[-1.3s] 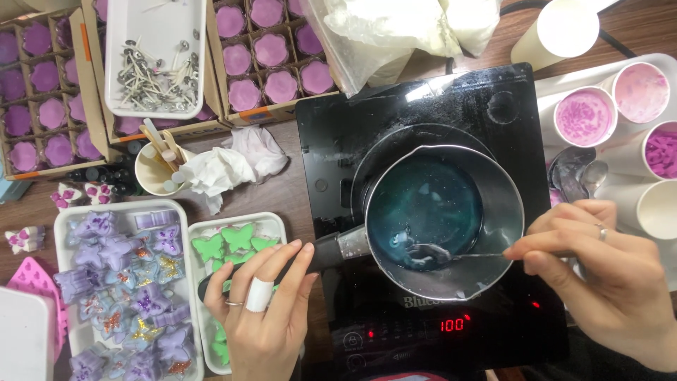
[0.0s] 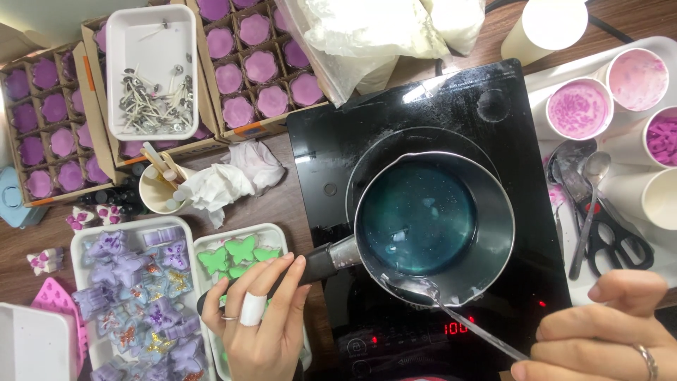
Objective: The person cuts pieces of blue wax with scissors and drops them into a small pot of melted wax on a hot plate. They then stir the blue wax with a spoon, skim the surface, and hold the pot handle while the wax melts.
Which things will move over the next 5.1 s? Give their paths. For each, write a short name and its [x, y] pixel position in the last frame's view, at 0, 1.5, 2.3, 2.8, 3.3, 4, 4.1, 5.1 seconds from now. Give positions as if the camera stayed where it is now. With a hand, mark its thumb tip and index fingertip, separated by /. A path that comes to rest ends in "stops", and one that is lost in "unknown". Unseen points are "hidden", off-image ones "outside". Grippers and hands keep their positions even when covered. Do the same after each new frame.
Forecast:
long metal spoon: [460, 319] [496, 240] [473, 229] [343, 228] [97, 79] [142, 21] [125, 18] outside
left hand: [304, 285]/[296, 260] [302, 288]/[292, 264] [317, 378]/[289, 347] outside [112, 317]/[26, 263] [139, 137]/[106, 92] [137, 130]/[103, 89] [129, 135]/[105, 98]
right hand: [512, 366]/[518, 368] [589, 229]/[555, 226] [580, 263]/[547, 261] [445, 268]/[416, 259] [174, 94]/[175, 77] [154, 2]/[158, 2] outside [1, 22]/outside

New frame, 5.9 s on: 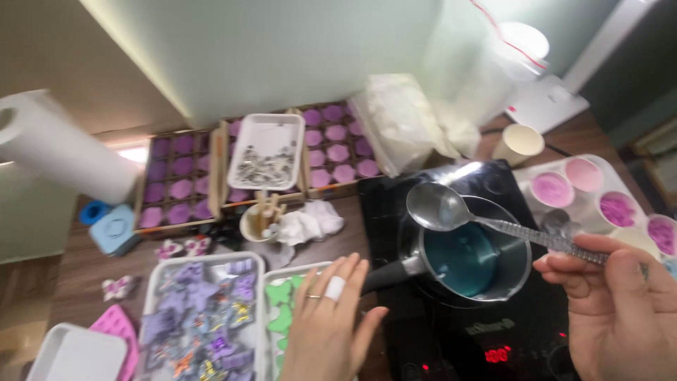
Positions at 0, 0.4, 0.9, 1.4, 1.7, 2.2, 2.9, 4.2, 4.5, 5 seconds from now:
long metal spoon: [508, 229] [536, 249] [516, 236] [510, 243] [510, 250] [502, 269] [499, 265] [499, 274] [502, 279] [523, 276]
left hand: [382, 310]/[359, 262] [379, 300]/[368, 261] [368, 311]/[364, 279] [372, 316]/[366, 284] [373, 318]/[369, 285] [376, 319]/[373, 286] [374, 325]/[371, 292] [376, 328]/[372, 295] [375, 323]/[374, 292] [375, 322]/[373, 292]
right hand: [635, 252]/[585, 245] [616, 268]/[597, 261] [560, 248]/[556, 241] [557, 253]/[549, 247] [567, 259]/[559, 254] [554, 273]/[548, 267] [548, 275]/[541, 269] [542, 292]/[535, 274] [560, 281]/[548, 275] [591, 258]/[569, 264]

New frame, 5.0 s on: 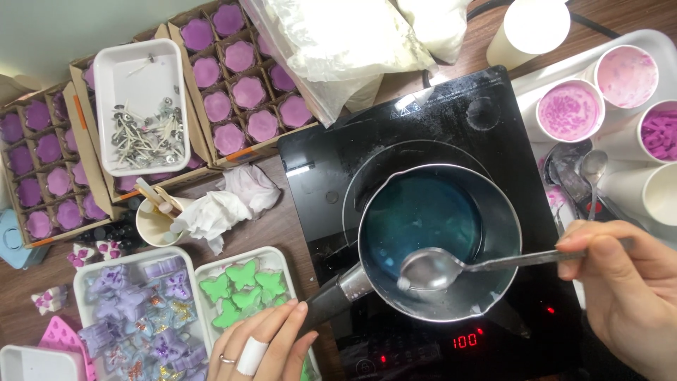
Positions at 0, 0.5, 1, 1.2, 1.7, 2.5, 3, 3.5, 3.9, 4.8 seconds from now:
long metal spoon: [501, 262] [503, 257] [476, 269] [461, 273] [461, 281] [494, 311] [500, 295] [484, 264] [491, 255] [340, 298]
left hand: [308, 335]/[300, 308] [306, 336]/[297, 310] [318, 335]/[303, 305] [312, 332]/[305, 305] [312, 328]/[306, 300] [312, 326]/[305, 298] [316, 326]/[307, 298] [313, 327]/[305, 302] [317, 334]/[305, 309] outside
right hand: [603, 247]/[568, 251] [608, 275]/[581, 260] [545, 287]/[539, 277] [526, 292]/[519, 279] [519, 294]/[509, 283] [579, 340]/[555, 319] [581, 296]/[557, 291] [560, 231]/[529, 238] [576, 233]/[542, 236] [457, 349]/[423, 315]

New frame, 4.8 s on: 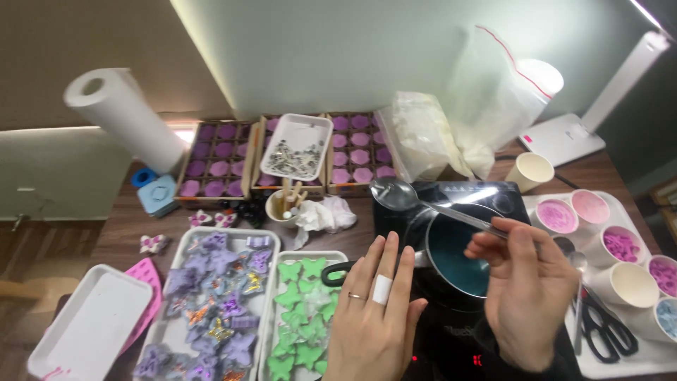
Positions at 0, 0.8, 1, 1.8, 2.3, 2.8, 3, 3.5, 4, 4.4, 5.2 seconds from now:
long metal spoon: [450, 214] [309, 113] [315, 111] [353, 103] [531, 199] [536, 241] [534, 240] [529, 239] [524, 238] [518, 243] [503, 242]
left hand: [423, 299]/[405, 250] [314, 179]/[292, 151] [320, 175]/[301, 149] [328, 195]/[314, 166] [392, 249]/[380, 210] [417, 264]/[405, 227] [410, 262]/[404, 232] [398, 265]/[398, 238] stops
right hand: [521, 231]/[499, 223] [342, 109]/[335, 110] [338, 107]/[332, 108] [405, 110]/[393, 108] [655, 225]/[612, 227] [638, 250]/[599, 252] [627, 247]/[588, 251] [611, 242]/[579, 246] [585, 248]/[572, 246] [558, 244]/[551, 244] [543, 235]/[531, 237]

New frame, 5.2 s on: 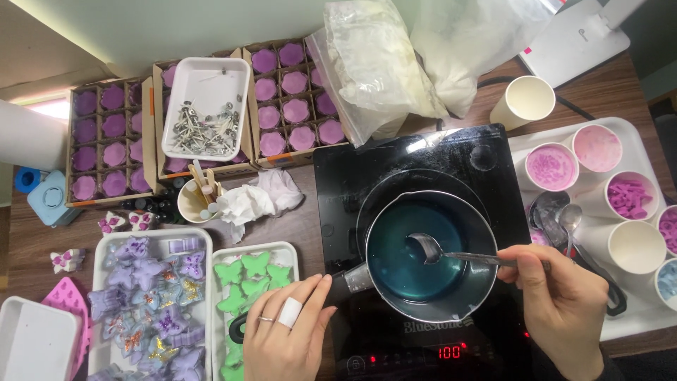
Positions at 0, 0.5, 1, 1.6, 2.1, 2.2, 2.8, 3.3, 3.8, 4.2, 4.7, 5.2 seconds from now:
long metal spoon: [471, 257] [444, 259] [434, 252] [432, 263] [440, 283] [442, 286] [445, 318] [460, 315] [463, 283] stops
left hand: [331, 309]/[324, 278] [331, 307]/[325, 276] [331, 308]/[326, 278] [331, 308]/[327, 276] [332, 309]/[326, 278] [332, 309]/[326, 278] [333, 309]/[327, 278] [333, 310]/[327, 280] [333, 313]/[330, 283] [334, 314]/[331, 284] [336, 312]/[334, 284] [350, 316]/[348, 295]
right hand: [523, 253]/[508, 248] [488, 260]/[479, 254] [469, 275]/[467, 264] [469, 274]/[463, 265] [480, 293]/[473, 287] [482, 301]/[476, 293] [487, 355]/[482, 346] [525, 339]/[517, 334] [535, 269]/[509, 269] [535, 260]/[506, 261] [537, 268]/[508, 266] [543, 274]/[512, 272]

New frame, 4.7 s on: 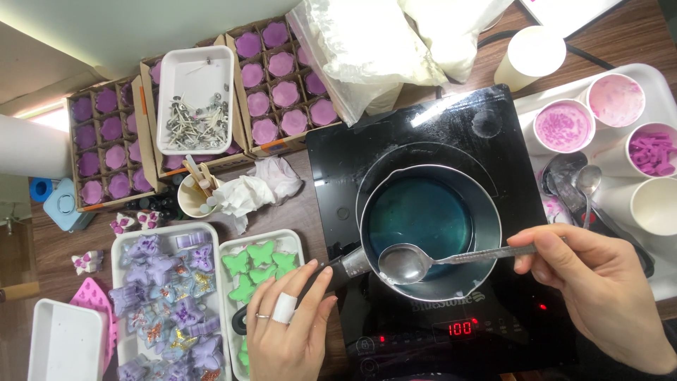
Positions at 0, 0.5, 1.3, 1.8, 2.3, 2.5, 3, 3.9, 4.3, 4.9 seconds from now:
long metal spoon: [463, 258] [464, 260] [468, 260] [468, 260] [468, 260] [468, 259] [473, 255] [490, 221] [498, 213] [493, 224]
left hand: [331, 298]/[325, 271] [343, 302]/[338, 281] [384, 292]/[374, 278] [393, 289]/[385, 279] [392, 295]/[389, 283] [384, 298]/[389, 278] [376, 299]/[372, 278] [320, 290]/[299, 265] [326, 294]/[304, 263] [327, 292]/[310, 262]
right hand: [545, 241]/[514, 240] [552, 247]/[519, 245] [556, 249]/[523, 248] [557, 249]/[524, 247] [557, 250]/[523, 248] [557, 250]/[523, 248] [566, 242]/[532, 242] [586, 210]/[556, 215] [586, 191]/[557, 199] [579, 191]/[550, 204]

